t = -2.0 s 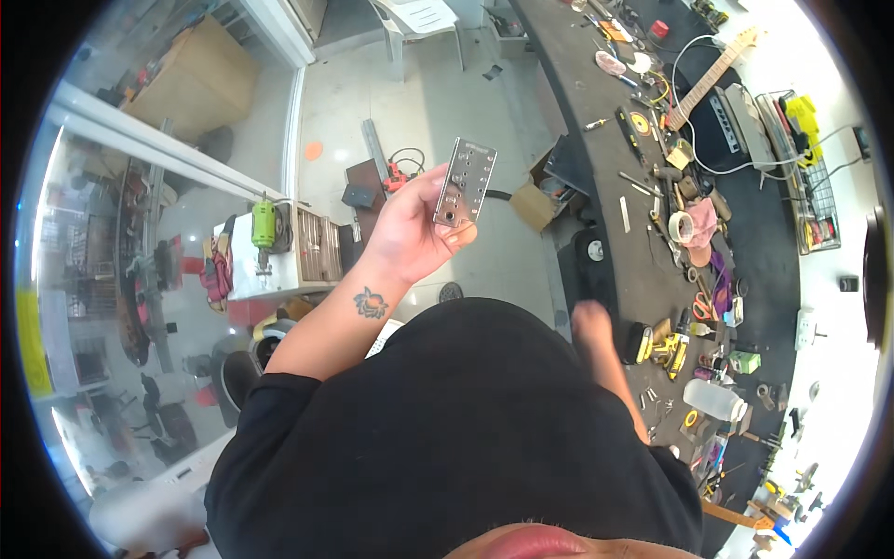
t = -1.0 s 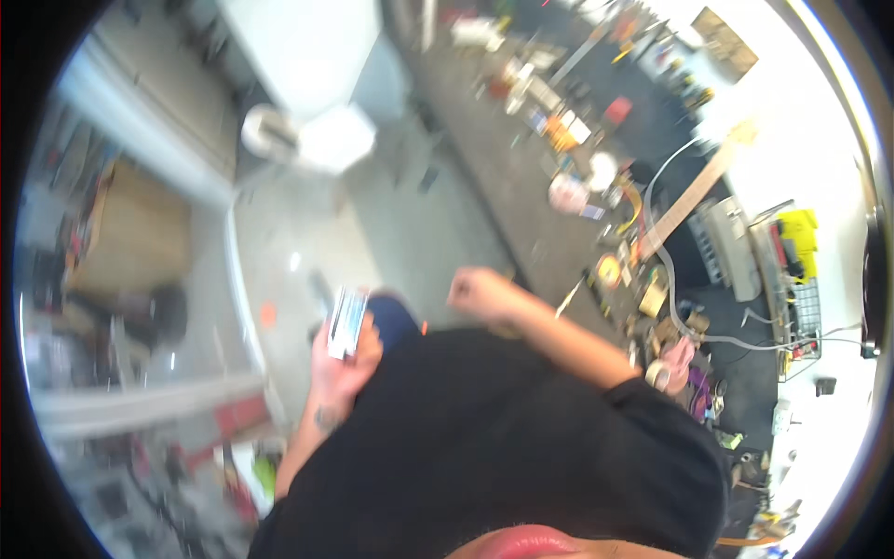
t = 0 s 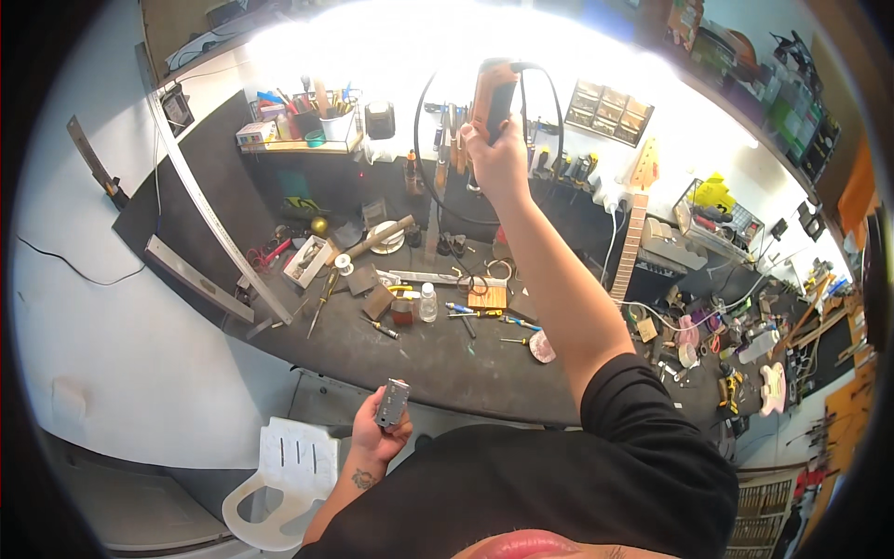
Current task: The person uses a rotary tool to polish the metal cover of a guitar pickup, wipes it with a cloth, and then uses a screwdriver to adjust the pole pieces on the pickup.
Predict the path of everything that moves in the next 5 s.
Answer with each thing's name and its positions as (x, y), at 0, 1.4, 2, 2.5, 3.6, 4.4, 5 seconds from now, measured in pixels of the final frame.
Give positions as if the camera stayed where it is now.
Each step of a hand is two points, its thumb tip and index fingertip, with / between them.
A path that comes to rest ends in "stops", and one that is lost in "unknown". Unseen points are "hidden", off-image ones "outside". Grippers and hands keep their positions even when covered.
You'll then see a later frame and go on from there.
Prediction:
shiny metal guitar pickup plate with holes: (393, 404) (393, 375) (387, 373) (408, 377) hidden (423, 371) (423, 371)
orange and grey corded rotary tool: (490, 115) (482, 104) (500, 169) (634, 327) (695, 336) (706, 326) (692, 329)
small clear plastic bottle with white cap: (427, 303) (427, 303) (427, 303) (427, 303) (427, 303) (417, 313) outside
left hand: (381, 388)/(395, 387) (384, 361)/(397, 358) (377, 359)/(393, 352) (406, 366)/(408, 360) (436, 371)/(425, 363) (424, 319)/(414, 306) outside
right hand: (470, 129)/(489, 119) (465, 104)/(488, 74) (489, 121)/(475, 117) (645, 339)/(618, 313) (721, 301)/(694, 305) (734, 293)/(707, 296) (722, 296)/(698, 300)

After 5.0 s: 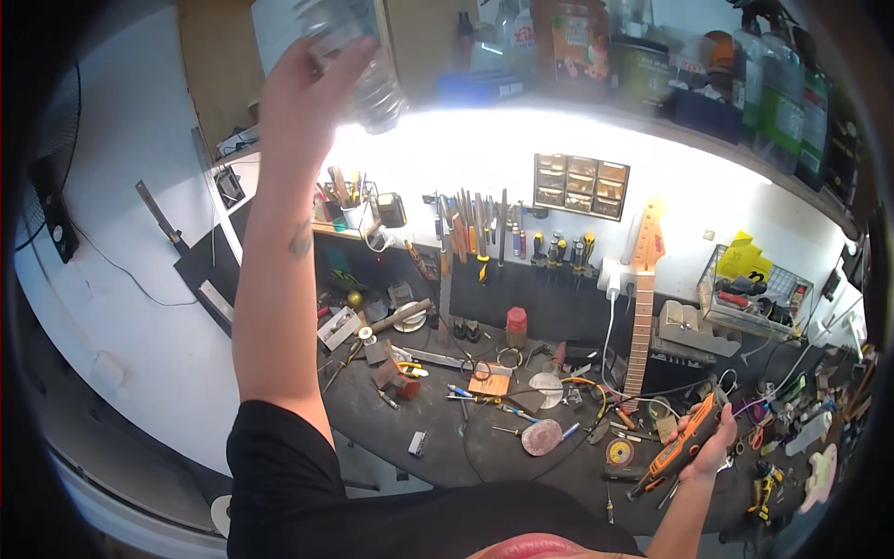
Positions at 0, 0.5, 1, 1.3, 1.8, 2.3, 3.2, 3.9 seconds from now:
shiny metal guitar pickup plate with holes: (416, 443) (416, 443) (416, 443) (416, 443) (421, 437) (489, 444) (533, 427) (538, 429)
orange and grey corded rotary tool: (682, 444) (689, 456) (662, 429) (630, 427) (626, 414) (634, 413) (633, 408) (626, 400)
small clear plastic bottle with white cap: (355, 63) (525, 48) hidden hidden hidden hidden hidden hidden
left hand: (370, 43)/(353, 33) (556, 43)/(504, 46) (437, 215)/(425, 195) (418, 426)/(411, 416) (425, 443)/(412, 435) (479, 437)/(495, 443) (525, 452)/(534, 407) (530, 458)/(537, 411)
right hand: (736, 400)/(703, 407) (744, 421)/(710, 421) (705, 403)/(681, 397) (670, 404)/(648, 397) (665, 387)/(633, 389) (647, 400)/(637, 397) (617, 429)/(621, 404) (613, 429)/(619, 391)

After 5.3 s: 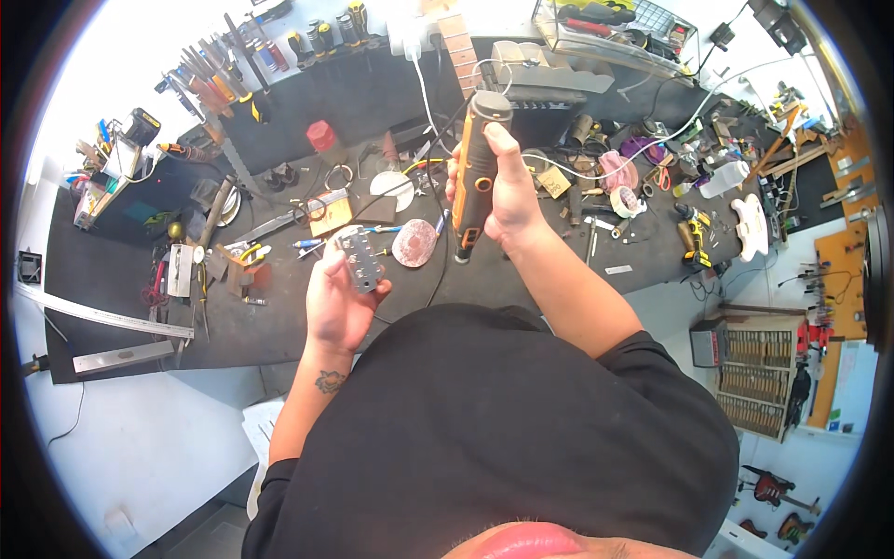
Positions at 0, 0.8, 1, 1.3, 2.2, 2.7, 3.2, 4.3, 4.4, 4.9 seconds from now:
shiny metal guitar pickup plate with holes: (360, 260) (402, 278) (403, 278) (406, 272) (391, 277) (390, 291) (366, 301) (440, 237) (447, 232) (441, 248)
orange and grey corded rotary tool: (478, 170) (476, 183) (477, 177) (475, 177) (525, 151) (465, 176) (340, 260) (300, 286) (314, 277) (334, 279)
left hand: (343, 254)/(357, 235) (379, 252)/(405, 245) (379, 251)/(406, 243) (384, 246)/(409, 244) (369, 256)/(392, 255) (394, 295)/(380, 284) (327, 272)/(342, 239) (316, 305)/(289, 249) (336, 299)/(306, 239) (360, 291)/(326, 245)
right hand: (490, 131)/(463, 152) (495, 146)/(478, 146) (496, 139)/(480, 142) (495, 139)/(480, 146) (562, 118)/(538, 118) (467, 131)/(456, 144) (318, 262)/(325, 237) (440, 209)/(422, 222) (449, 207)/(429, 223) (444, 214)/(421, 226)

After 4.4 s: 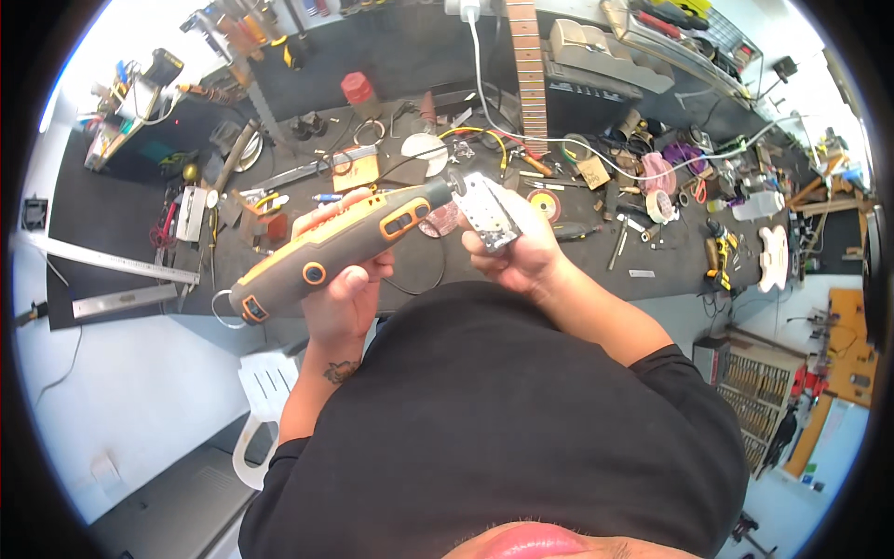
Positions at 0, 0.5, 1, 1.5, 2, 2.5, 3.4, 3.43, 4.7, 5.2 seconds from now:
shiny metal guitar pickup plate with holes: (486, 211) (478, 228) (477, 228) (474, 227) (476, 230) (478, 227) stops
orange and grey corded rotary tool: (338, 246) (359, 249) (356, 248) (344, 245) (355, 254) (352, 250) (323, 240) (329, 244) (358, 253) (358, 251)
left hand: (362, 275)/(333, 201) (388, 268)/(354, 210) (384, 266)/(355, 205) (370, 258)/(341, 201) (387, 270)/(356, 206) (385, 268)/(355, 208) (345, 254)/(329, 200) (350, 256)/(333, 200) (383, 275)/(363, 212) (387, 276)/(366, 213)

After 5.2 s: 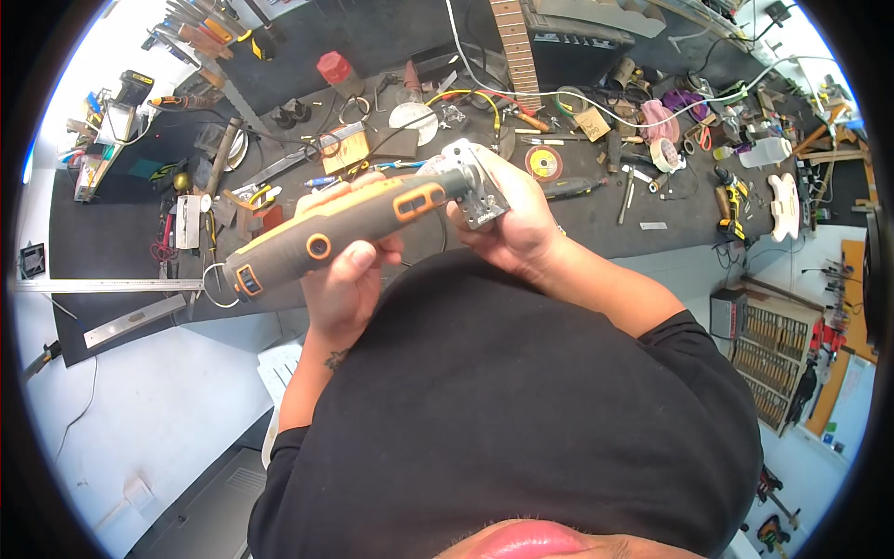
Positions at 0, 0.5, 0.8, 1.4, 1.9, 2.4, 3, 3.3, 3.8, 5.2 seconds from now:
orange and grey corded rotary tool: (339, 231) (348, 231) (355, 241) (353, 238) (345, 234) (349, 231) (347, 221) (339, 219) (337, 220) (323, 199)
left hand: (372, 253)/(345, 190) (381, 256)/(352, 189) (383, 264)/(360, 191) (380, 260)/(357, 190) (369, 254)/(355, 186) (369, 247)/(365, 184) (365, 238)/(364, 180) (356, 238)/(357, 178) (350, 235)/(355, 178) (331, 212)/(340, 172)
right hand: (479, 152)/(455, 156) (480, 150)/(457, 155) (482, 147)/(462, 161) (478, 151)/(461, 166) (477, 154)/(458, 164) (473, 158)/(451, 162) (467, 166)/(445, 168) (471, 150)/(450, 149) stops

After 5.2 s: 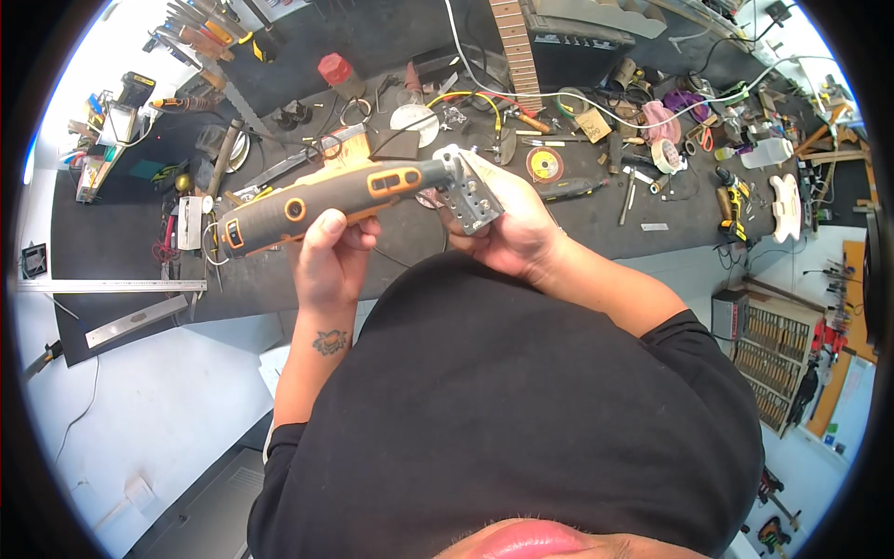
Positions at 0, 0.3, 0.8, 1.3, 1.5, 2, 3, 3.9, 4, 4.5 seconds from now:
shiny metal guitar pickup plate with holes: (468, 190) (467, 190) (467, 192) (468, 192) (469, 197) (474, 200) (503, 194) (487, 202) (496, 197) (493, 186)
orange and grey corded rotary tool: (324, 201) (327, 204) (321, 198) (319, 197) (289, 197) (284, 214) (240, 271) (250, 255) (256, 248) (282, 255)
left hand: (331, 214)/(340, 175) (334, 212)/(348, 176) (330, 210)/(337, 171) (324, 208)/(336, 174) (269, 217)/(290, 179) (248, 240)/(282, 187) (191, 265)/(221, 244) (264, 261)/(223, 231) (271, 258)/(219, 233) (292, 243)/(249, 250)
right hand: (471, 159)/(445, 164) (467, 159)/(450, 163) (467, 163)/(447, 162) (469, 163)/(447, 163) (476, 157)/(449, 159) (482, 156)/(451, 159) (502, 161)/(475, 170) (492, 167)/(466, 175) (496, 163)/(471, 173) (497, 159)/(478, 172)

